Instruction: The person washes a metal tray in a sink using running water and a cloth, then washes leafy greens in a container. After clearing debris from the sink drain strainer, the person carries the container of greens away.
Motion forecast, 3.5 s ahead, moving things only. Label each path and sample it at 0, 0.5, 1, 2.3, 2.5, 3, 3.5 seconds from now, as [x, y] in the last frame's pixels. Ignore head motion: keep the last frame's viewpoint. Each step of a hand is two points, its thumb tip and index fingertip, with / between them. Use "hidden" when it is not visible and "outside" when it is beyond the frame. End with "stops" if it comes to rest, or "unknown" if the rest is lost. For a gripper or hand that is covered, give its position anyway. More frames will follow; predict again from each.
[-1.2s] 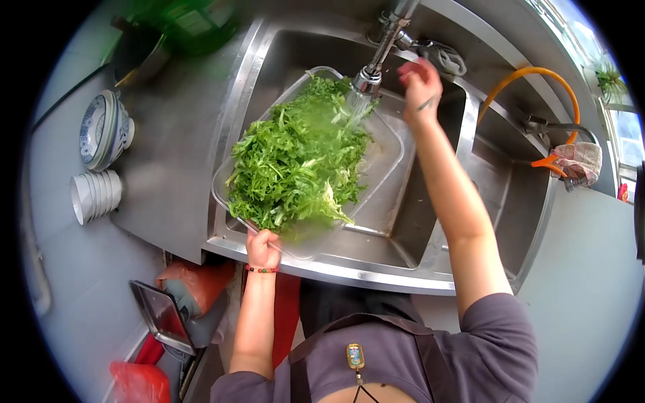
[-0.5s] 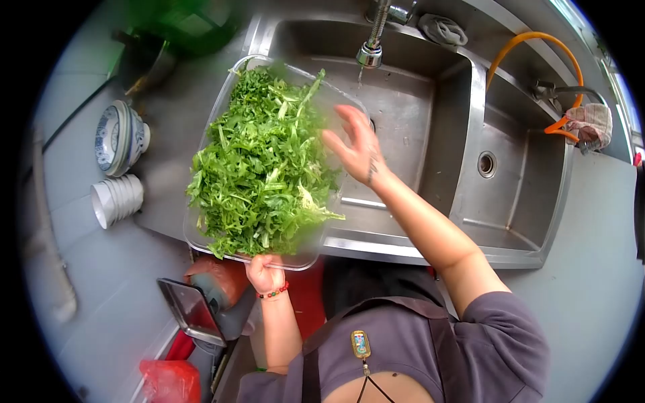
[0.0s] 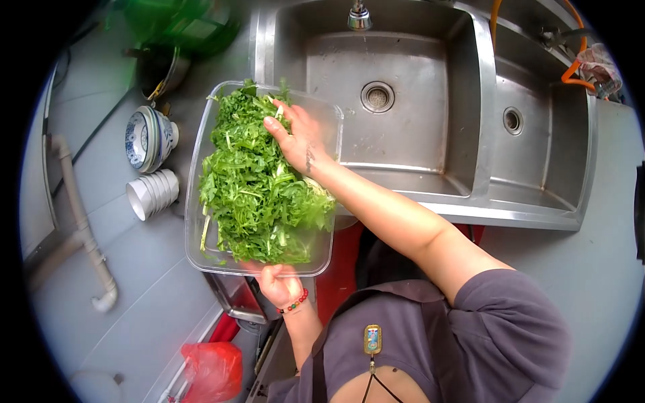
clear plastic container of leafy greens: [264, 179] [265, 191] [266, 191] [250, 195] [244, 200] [240, 210] [271, 178]
left hand: [277, 270]/[241, 245] [276, 278]/[240, 260] [271, 273]/[243, 258] [279, 278]/[233, 260] [274, 278]/[228, 260] [270, 283]/[228, 262] [308, 244]/[293, 220]
right hand: [265, 124]/[279, 101] [264, 141]/[274, 120] [262, 145]/[273, 122] [264, 141]/[269, 119] [264, 139]/[267, 119] [264, 138]/[268, 121] [250, 146]/[248, 89]

